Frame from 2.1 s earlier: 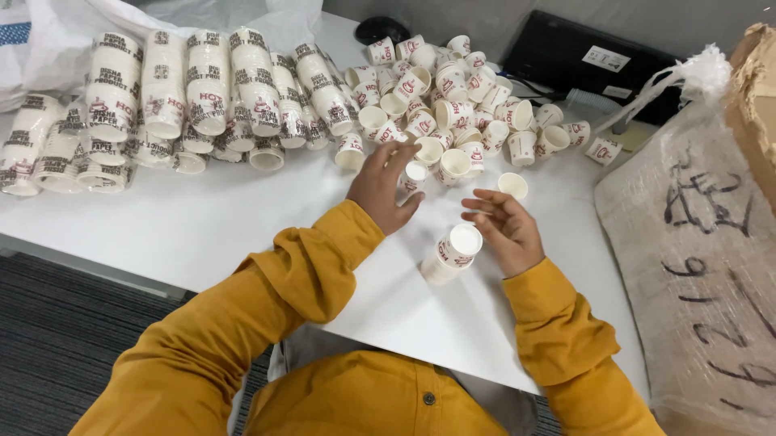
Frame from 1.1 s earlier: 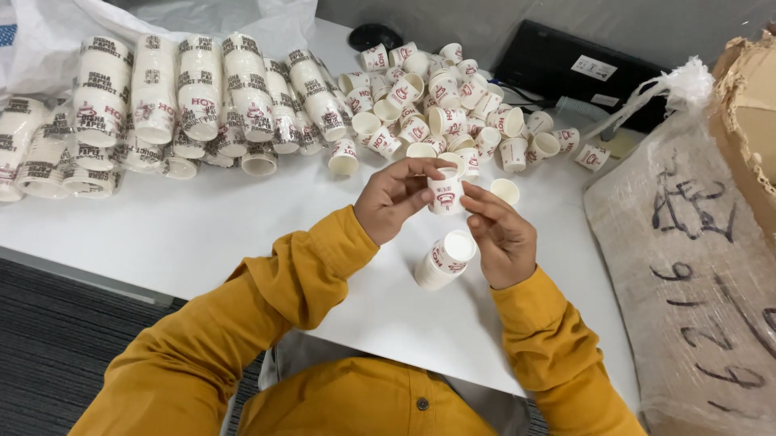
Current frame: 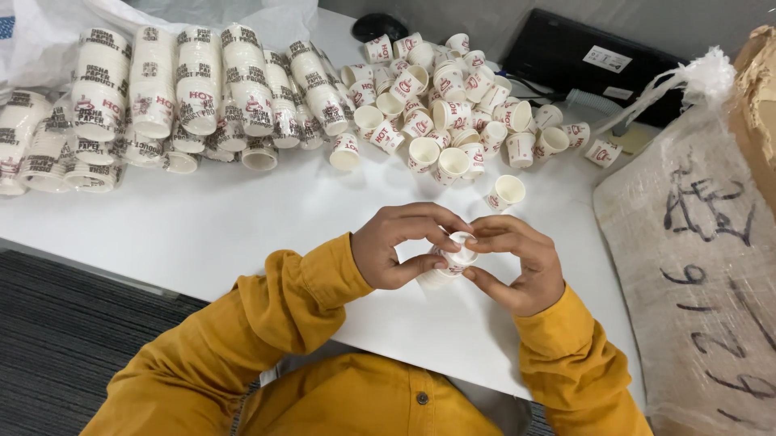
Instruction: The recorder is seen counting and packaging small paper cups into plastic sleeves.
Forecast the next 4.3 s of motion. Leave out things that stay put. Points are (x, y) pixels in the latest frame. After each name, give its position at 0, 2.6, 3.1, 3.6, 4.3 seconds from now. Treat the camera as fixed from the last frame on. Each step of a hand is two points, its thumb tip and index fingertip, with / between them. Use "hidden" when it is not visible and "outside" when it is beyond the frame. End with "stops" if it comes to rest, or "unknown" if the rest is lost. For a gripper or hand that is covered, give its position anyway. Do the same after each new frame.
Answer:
stack of nested paper cups: (441, 268) hidden hidden (545, 314) (538, 300)
clear printed plastic sleeve: hidden hidden outside (372, 201) (367, 238)
left hand: (442, 260)/(454, 250) outside outside (359, 228)/(380, 181) (396, 192)/(366, 179)

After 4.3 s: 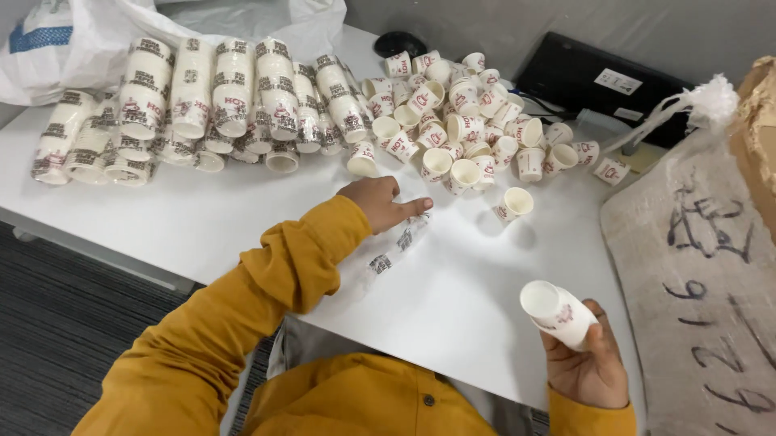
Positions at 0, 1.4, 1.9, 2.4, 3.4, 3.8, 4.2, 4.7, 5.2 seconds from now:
stack of nested paper cups: (560, 315) (492, 287) stops
clear printed plastic sleeve: (393, 248) (399, 237) (360, 288) (330, 310) (351, 307) (359, 310) (361, 292) (351, 297) (360, 302)
left hand: (424, 206)/(393, 193) (406, 194)/(396, 175) (335, 232)/(321, 230) (256, 237)/(262, 253) (277, 282)/(274, 262) (270, 276)/(269, 274) (291, 255)/(283, 269) (279, 250)/(278, 253) (298, 263)/(293, 249)
right hand: (600, 324)/(581, 301) (426, 392)/(479, 333) (405, 332)/(420, 303) (411, 323)/(437, 300) (421, 318)/(431, 290) (438, 316)/(441, 292) (432, 325)/(430, 297) (426, 334)/(423, 319) (437, 332)/(422, 312)

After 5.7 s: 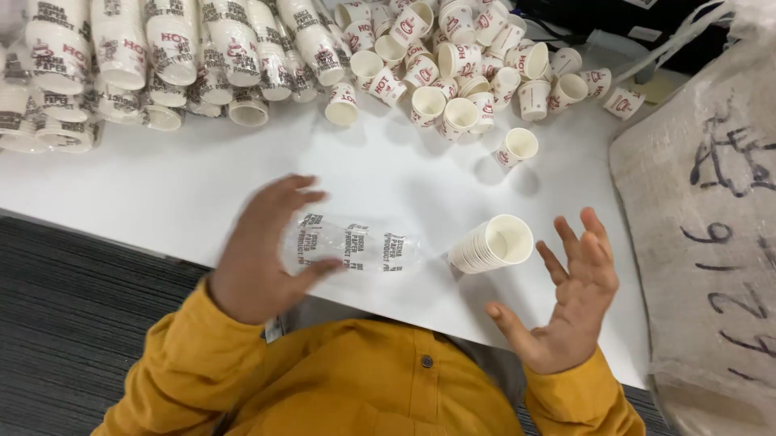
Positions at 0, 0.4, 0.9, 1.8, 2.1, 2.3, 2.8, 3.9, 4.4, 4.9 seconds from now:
stack of nested paper cups: (491, 245) (493, 257) (531, 275) (493, 281) (483, 283) (474, 285) (460, 308) (442, 284) (457, 274) (433, 289)
clear printed plastic sleeve: (354, 247) (330, 246) (339, 245) (341, 249) (353, 249) (351, 258) (359, 242) (426, 224) (457, 250) (433, 288)
left hand: (340, 266)/(321, 200) (395, 290)/(399, 222) (393, 271)/(416, 230) (422, 301)/(433, 239) (427, 297)/(450, 246) (426, 281)/(451, 244) (448, 294)/(464, 272) (466, 288)/(461, 255) (491, 324)/(491, 263) (425, 282)/(421, 213)
right hand: (489, 304)/(582, 239) (471, 266)/(522, 224) (537, 280)/(583, 257) (500, 287)/(540, 262) (496, 290)/(526, 268) (495, 300)/(519, 273) (482, 318)/(489, 297) (521, 338)/(478, 269) (494, 301)/(513, 274) (472, 307)/(483, 291)

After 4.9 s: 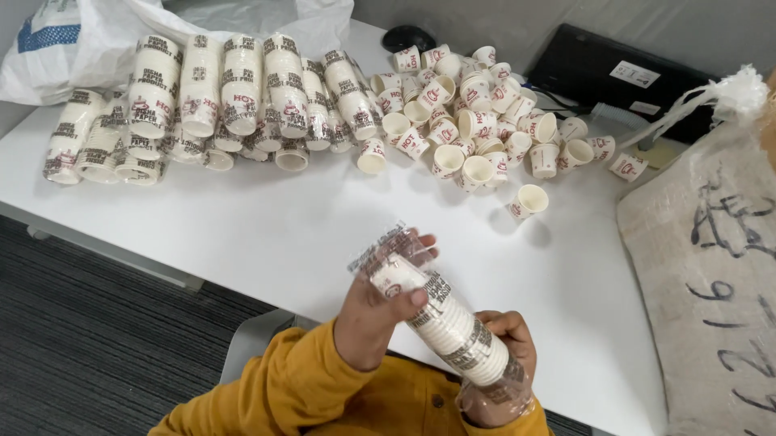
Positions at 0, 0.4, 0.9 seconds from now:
stack of nested paper cups: (440, 320) (439, 313) (404, 265)
clear printed plastic sleeve: (440, 320) (440, 317) (412, 285)
left hand: (434, 306)/(432, 246) (468, 321)/(461, 284) (398, 236)/(424, 253)
right hand: (477, 343)/(487, 329) (473, 319)/(456, 285) (447, 371)/(460, 358)

